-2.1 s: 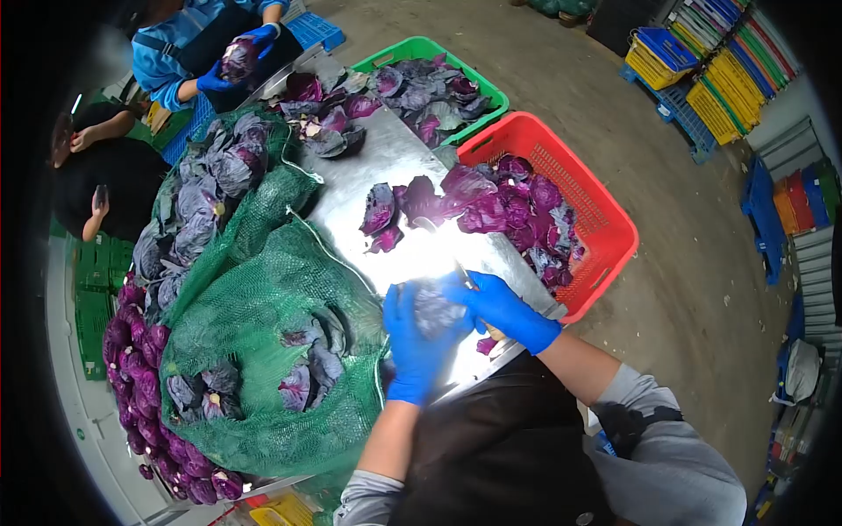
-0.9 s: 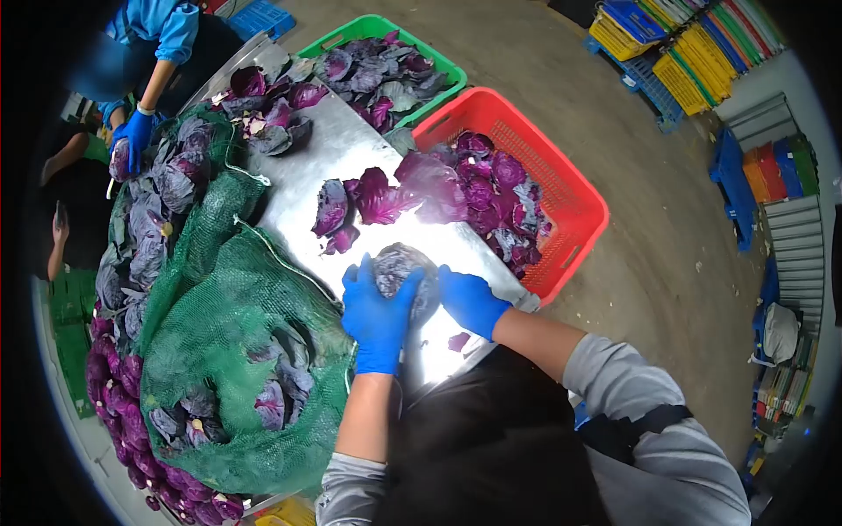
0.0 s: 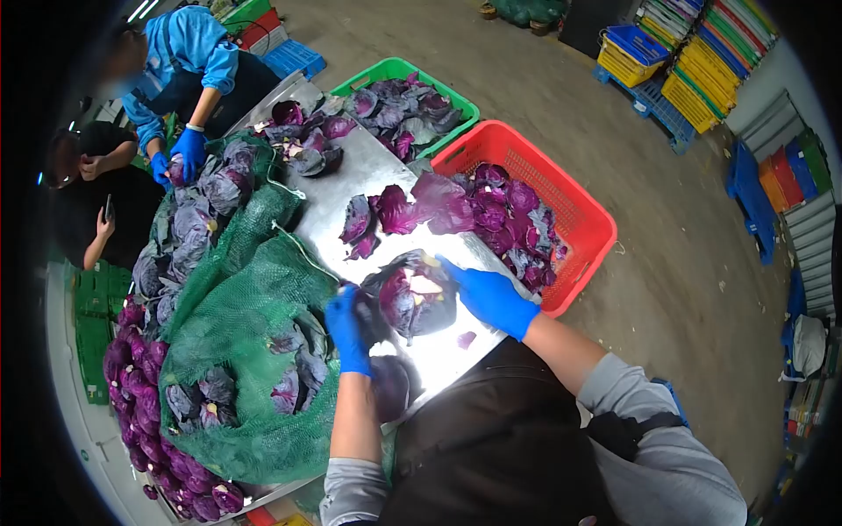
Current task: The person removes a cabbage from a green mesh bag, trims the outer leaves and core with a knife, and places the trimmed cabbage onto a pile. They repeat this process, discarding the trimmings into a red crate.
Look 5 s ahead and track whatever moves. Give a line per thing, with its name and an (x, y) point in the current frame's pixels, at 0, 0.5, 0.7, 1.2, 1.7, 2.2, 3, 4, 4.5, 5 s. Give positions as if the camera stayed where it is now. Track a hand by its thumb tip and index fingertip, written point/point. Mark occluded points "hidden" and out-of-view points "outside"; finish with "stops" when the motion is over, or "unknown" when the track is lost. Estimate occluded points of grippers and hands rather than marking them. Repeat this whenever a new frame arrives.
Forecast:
red cabbage: (416, 297) (419, 309) (410, 323) (419, 301) (430, 293) (428, 281) (424, 282) (436, 282) (446, 286) (433, 284)
curved knife: (439, 264) (467, 246) (473, 238) (453, 274) (433, 254) (432, 263) hidden (457, 244) (460, 233) hidden
large outer cabbage leaves: hidden (425, 239) (429, 235) (486, 202) stops
left hand: (368, 288)/(357, 283) (438, 311)/(379, 280) (420, 345)/(375, 306) (432, 313)/(381, 287) (415, 347)/(387, 308) (456, 294)/(398, 257) (412, 275)/(390, 273) (467, 296)/(416, 247) (475, 303)/(408, 265) (457, 290)/(401, 257)
right hand: (461, 289)/(440, 256) (482, 269)/(466, 246) (486, 251)/(478, 236) (454, 276)/(459, 266) (438, 272)/(432, 247) (442, 274)/(441, 239) (436, 285)/(435, 252) (449, 269)/(446, 220) (456, 252)/(457, 244) (448, 277)/(454, 233)

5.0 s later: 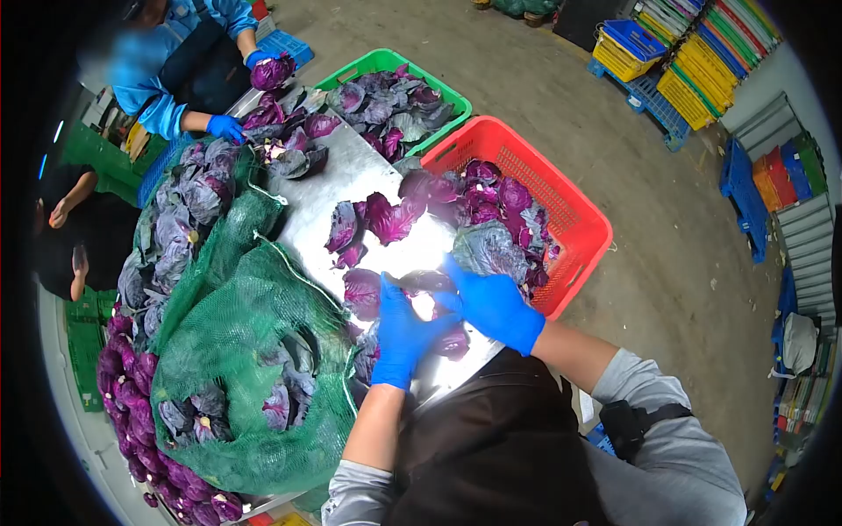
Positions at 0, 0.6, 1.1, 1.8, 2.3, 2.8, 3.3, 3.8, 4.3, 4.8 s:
red cabbage: (425, 302) (431, 300) (435, 312) (427, 320) (424, 332) (404, 329) (421, 313) (429, 306) (435, 304) (410, 329)
curved knife: hidden hidden hidden (451, 230) (444, 243) (437, 257) (429, 274) (434, 289) (432, 268) (480, 219)
large outer cabbage leaves: (488, 254) (488, 254) (488, 254) (488, 254) (488, 254) (488, 254) (488, 254) (488, 254) (488, 254) (491, 232)
left hand: (450, 309)/(391, 273) (453, 310)/(396, 277) (462, 336)/(389, 283) (458, 349)/(388, 292) (428, 325)/(399, 299) (385, 316)/(372, 303) (438, 328)/(383, 289) (459, 307)/(398, 267) (472, 299)/(398, 268) (437, 345)/(376, 311)
right hand: (440, 298)/(447, 249) (438, 284)/(432, 264) (431, 264)/(432, 254) (449, 249)/(455, 238) (444, 293)/(438, 283) (428, 319)/(423, 292) (438, 316)/(433, 257) (454, 305)/(459, 263) (451, 280)/(448, 269) (454, 260)/(463, 245)

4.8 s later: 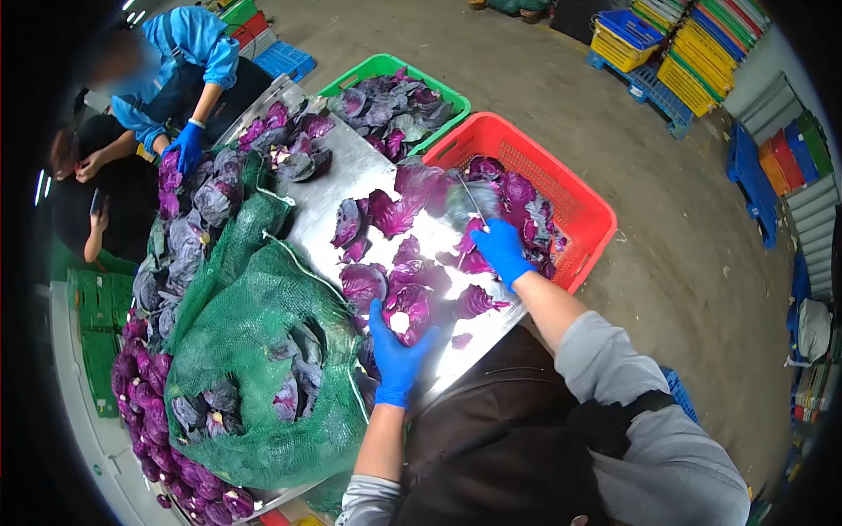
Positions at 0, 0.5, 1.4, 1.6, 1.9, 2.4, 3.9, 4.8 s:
red cabbage: (410, 316) (433, 327) (408, 342) (394, 331) (393, 328) (397, 325) (417, 325) (392, 327)
curved knife: (476, 208) (430, 224) (435, 285) (432, 298) (426, 321) (430, 310) (433, 289) (441, 270)
left hand: (437, 330)/(378, 299) (460, 352)/(411, 303) (414, 338)/(382, 321) (376, 319)/(368, 316) (371, 310)/(368, 308) (370, 304)/(373, 302) (436, 340)/(386, 305) (384, 325)/(366, 304)
right hand: (453, 248)/(462, 234) (431, 244)/(436, 229) (442, 289)/(430, 275) (424, 286)/(410, 253) (425, 335)/(407, 315) (442, 334)/(433, 317) (434, 298)/(433, 287) (417, 312)/(412, 289)

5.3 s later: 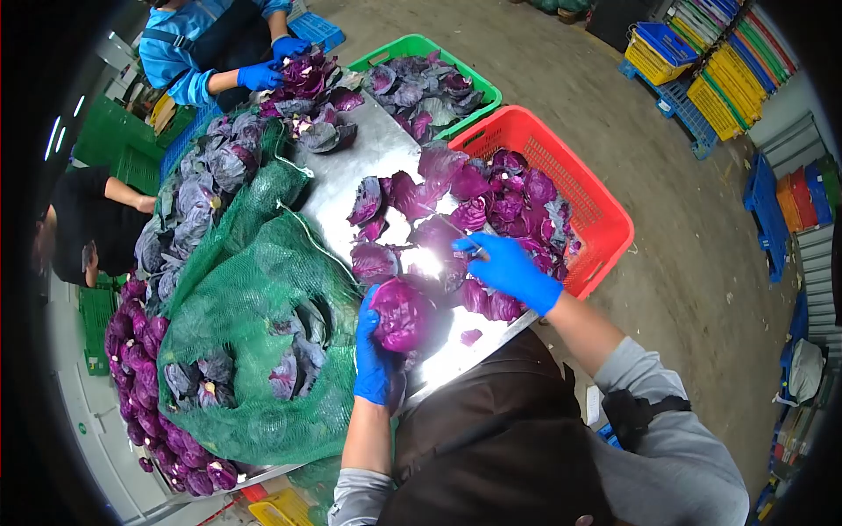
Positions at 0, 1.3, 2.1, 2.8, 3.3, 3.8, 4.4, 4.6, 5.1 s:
red cabbage: (401, 317) (383, 318) (398, 304) (408, 288) (427, 292) (425, 303) stops
curved knife: (468, 251) (440, 263) (440, 242) (448, 235) (460, 247) (435, 279) (446, 244) (478, 211) hidden
left hand: (377, 313)/(385, 286) (390, 311)/(375, 288) (365, 331)/(364, 285) (417, 345)/(374, 282) (454, 304)/(387, 275) (455, 288)/(403, 264) (456, 320)/(399, 283) (458, 328)/(401, 286) (445, 308)/(395, 274)
right hand: (467, 265)/(466, 247) (435, 279)/(423, 268) (448, 260)/(439, 264) (448, 294)/(428, 240) (455, 260)/(451, 256) (448, 288)/(439, 263) (447, 241)/(453, 244) (484, 228)/(494, 222) (408, 254)/(397, 234)

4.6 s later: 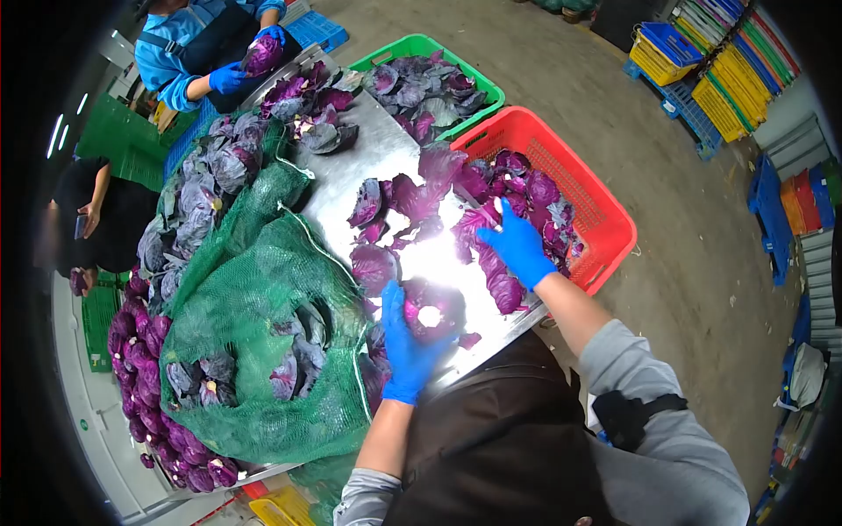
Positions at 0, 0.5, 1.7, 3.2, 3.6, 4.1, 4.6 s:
red cabbage: (429, 313) (430, 307) (371, 333) (170, 448) (175, 463) stops
curved knife: (479, 214) hidden (383, 264) hidden hidden hidden (384, 275)
left hand: (457, 332)/(399, 290) (444, 312)/(393, 278) (324, 344)/(350, 317) (165, 470)/(167, 460) (177, 471)/(183, 468) (164, 440)/(168, 428) (261, 454)/(247, 436)
right hand: (484, 232)/(494, 225) (407, 258)/(396, 237) (383, 296)/(381, 303) (424, 273)/(439, 268) (425, 275)/(430, 273) (412, 283)/(413, 280) (379, 296)/(381, 304)

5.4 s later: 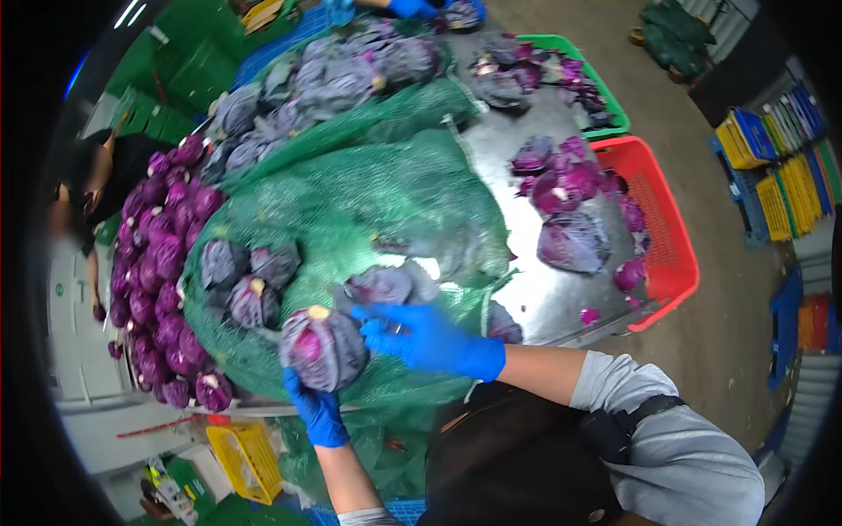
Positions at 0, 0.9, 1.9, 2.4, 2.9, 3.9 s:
red cabbage: (322, 348) (558, 251) (575, 255) (586, 252) (590, 262) (582, 267)
curved knife: (388, 326) (597, 268) (599, 259) (614, 218) (653, 234) (642, 213)
left hand: (285, 367)/(294, 334) (572, 258)/(525, 223) (598, 272)/(550, 228) (580, 288)/(548, 241) (597, 296)/(592, 227) (581, 292)/(553, 240)
right hand: (375, 341)/(371, 308) (597, 279)/(594, 270) (595, 279)/(592, 243) (604, 231)/(605, 218) (652, 237)/(658, 228) (638, 224)/(649, 203)

